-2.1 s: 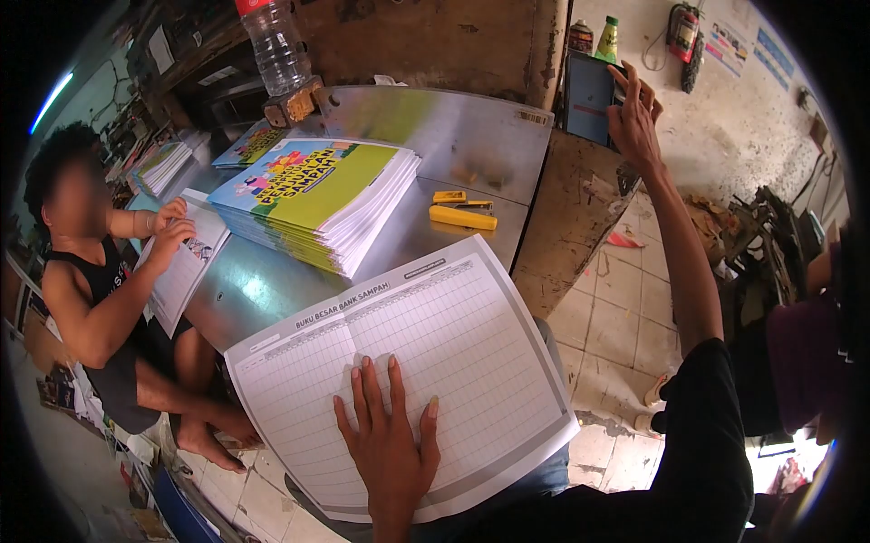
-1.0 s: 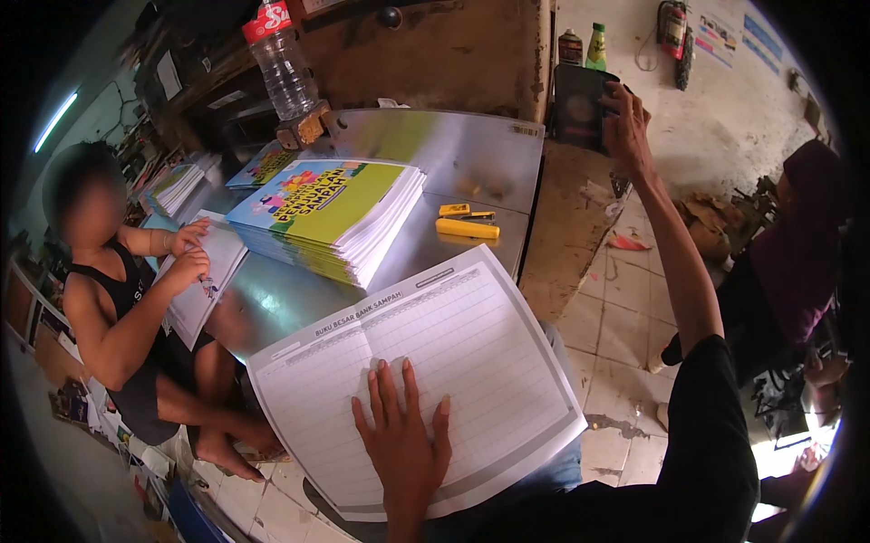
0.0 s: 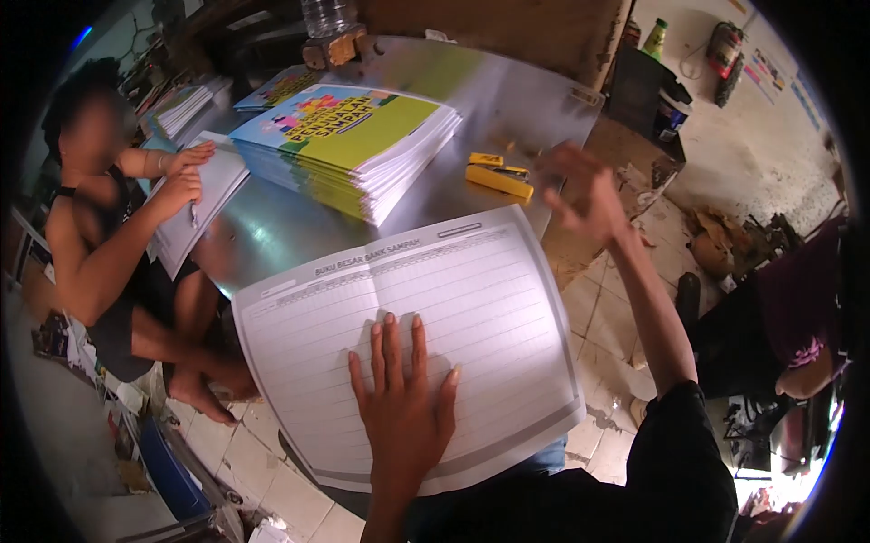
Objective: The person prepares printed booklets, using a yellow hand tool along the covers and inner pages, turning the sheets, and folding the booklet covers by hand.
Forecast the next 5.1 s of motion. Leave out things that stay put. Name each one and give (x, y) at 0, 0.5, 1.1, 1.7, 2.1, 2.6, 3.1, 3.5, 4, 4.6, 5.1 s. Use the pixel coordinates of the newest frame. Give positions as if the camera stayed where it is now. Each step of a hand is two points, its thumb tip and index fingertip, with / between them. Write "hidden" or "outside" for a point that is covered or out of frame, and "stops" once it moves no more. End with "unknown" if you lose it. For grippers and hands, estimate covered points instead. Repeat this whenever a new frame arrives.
printed booklet with colorful cover and ledger pages: (405, 346) (407, 355) (421, 354) (422, 351) (423, 349) (425, 348) (427, 348) (415, 365) (413, 367) (403, 392) (395, 388)
yellow stapler: (499, 179) (499, 179) (499, 179) (499, 179) (499, 179) (499, 179) (499, 179) (494, 178) (501, 166) (434, 339) (429, 336)
left hand: (449, 374)/(413, 327) (458, 394)/(414, 342) (455, 393)/(414, 342) unknown
right hand: (545, 191)/(537, 172) (588, 149)/(594, 121) (654, 138)/(669, 101) (667, 115)/(664, 76) (665, 112)/(666, 70) (659, 140)/(666, 108) (686, 143)/(689, 120) (491, 199)/(492, 165) (490, 181)/(491, 157) (428, 359)/(399, 339) (426, 354)/(390, 338)

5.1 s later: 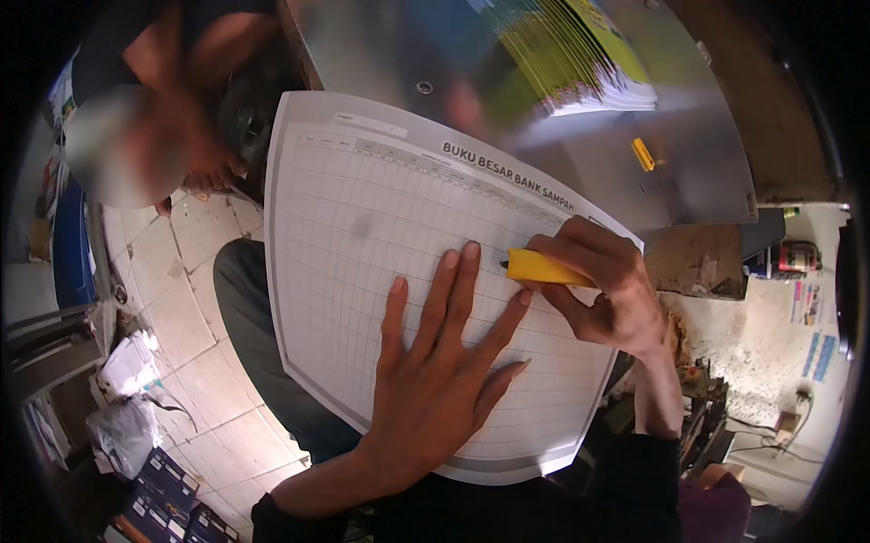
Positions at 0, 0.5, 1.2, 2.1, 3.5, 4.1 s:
printed booklet with colorful cover and ledger pages: (471, 298) (458, 286) (460, 288) (470, 293) (457, 281) (457, 281)
right hand: (543, 287)/(533, 245) (541, 285)/(528, 243) (541, 283)/(528, 244) (533, 260)/(522, 254) (537, 287)/(526, 245) (525, 297)/(525, 245)

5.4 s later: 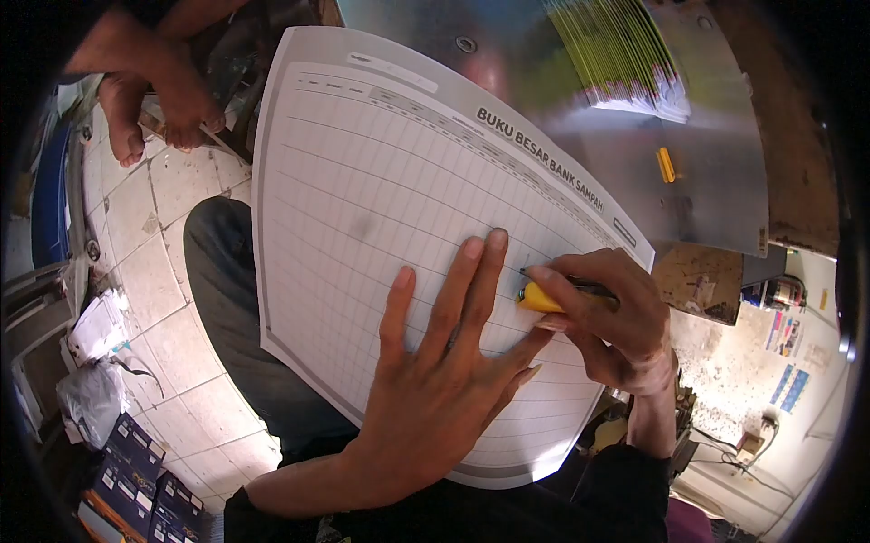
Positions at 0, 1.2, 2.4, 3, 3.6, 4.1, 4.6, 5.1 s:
printed booklet with colorful cover and ledger pages: (465, 271) hidden hidden (469, 263) (507, 274) (531, 269) (502, 251) (491, 245)
yellow stapler: (557, 297) (567, 266) (569, 291) (563, 279) (686, 290) (645, 257) (574, 333) (569, 326)
right hand: (549, 323)/(535, 273) (569, 241)/(570, 256) (547, 321)/(560, 258) (551, 296)/(556, 252) (690, 292)/(675, 242) (654, 246)/(625, 226) (550, 340)/(565, 298) (554, 331)/(552, 287)

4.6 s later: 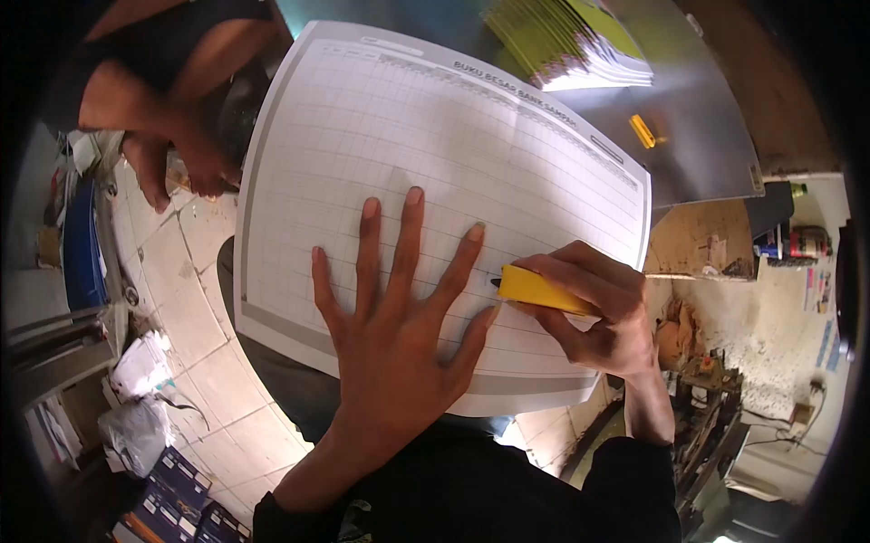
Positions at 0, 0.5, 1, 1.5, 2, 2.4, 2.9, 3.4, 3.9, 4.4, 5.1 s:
printed booklet with colorful cover and ledger pages: (465, 228) (456, 225) (447, 222) (438, 220) (441, 218) (450, 218) (450, 223) (440, 221) stops
yellow stapler: (546, 291) (540, 284) (538, 282) (534, 282) (530, 282) (536, 270) (543, 293) (533, 286) (527, 291) (529, 290) (518, 301)
right hand: (529, 304)/(524, 256) (533, 295)/(512, 249) (532, 303)/(514, 247) (525, 302)/(514, 246) (520, 294)/(511, 245) (511, 278)/(515, 242) (529, 302)/(524, 251) (528, 298)/(506, 250) (520, 299)/(500, 262) (518, 295)/(498, 258) (503, 343)/(487, 289)

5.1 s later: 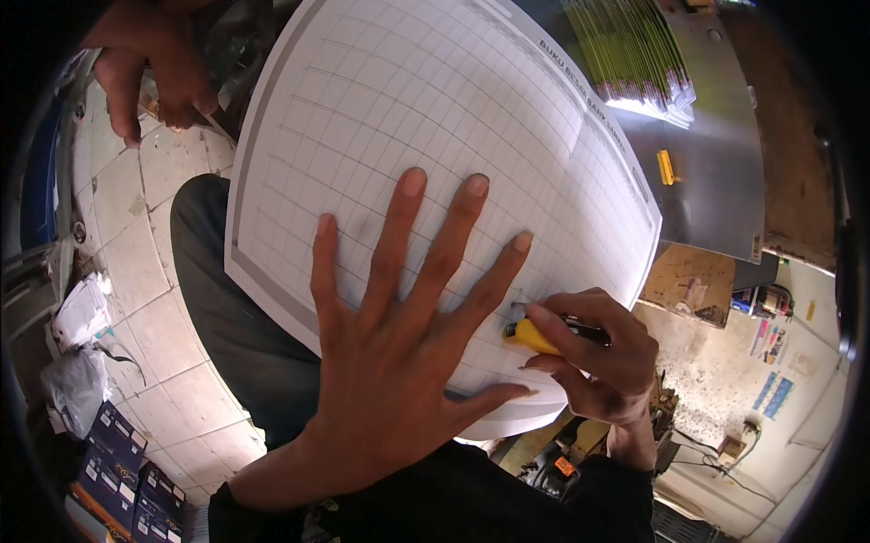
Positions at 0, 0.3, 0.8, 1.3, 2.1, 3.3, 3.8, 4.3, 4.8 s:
printed booklet with colorful cover and ledger pages: (478, 220) (483, 229) (482, 229) (477, 230) (497, 228) hidden (440, 226) (498, 264) (465, 252)
yellow stapler: (555, 335) (547, 343) (584, 316) (570, 319) (598, 302) (752, 380) (758, 423) (566, 384) (550, 367)
right hand: (524, 374)/(526, 317) (522, 378)/(517, 336) (553, 326)/(569, 270) (540, 334)/(565, 295) (592, 306)/(592, 264) (764, 375)/(760, 362) (766, 435)/(778, 389) (534, 394)/(549, 352) (538, 370)/(532, 332)

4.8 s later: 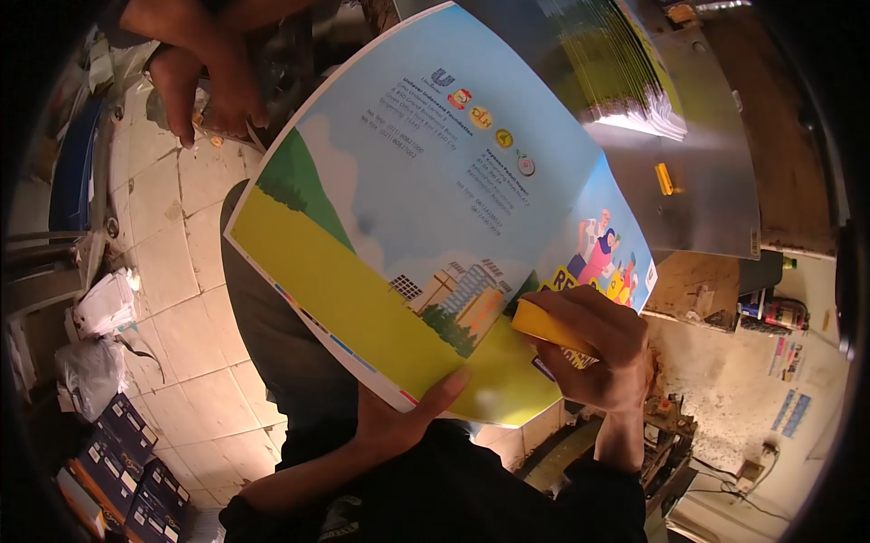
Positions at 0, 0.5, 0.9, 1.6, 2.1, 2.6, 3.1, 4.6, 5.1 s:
printed booklet with colorful cover and ledger pages: (483, 238) (484, 247) (503, 255) (502, 247) (490, 252) (484, 242) (548, 260) (559, 245) (562, 248)
yellow stapler: (555, 330) (548, 323) (580, 286) (561, 323) (534, 329) (610, 262) (622, 201) stops
left hand: (459, 378)/(438, 339) (458, 378)/(448, 348) (459, 379)/(448, 358) (461, 372)/(432, 336) (464, 381)/(451, 352) (398, 355)/(386, 329) (489, 275)/(544, 237) (500, 313)/(534, 285) (499, 323)/(550, 288)
right hand: (545, 337)/(537, 294) (532, 336)/(526, 292) (546, 302)/(545, 270) (546, 337)/(547, 297) (523, 340)/(536, 301) (592, 278)/(573, 248) (616, 196)/(594, 184) (608, 197)/(589, 184) (607, 201)/(588, 185)

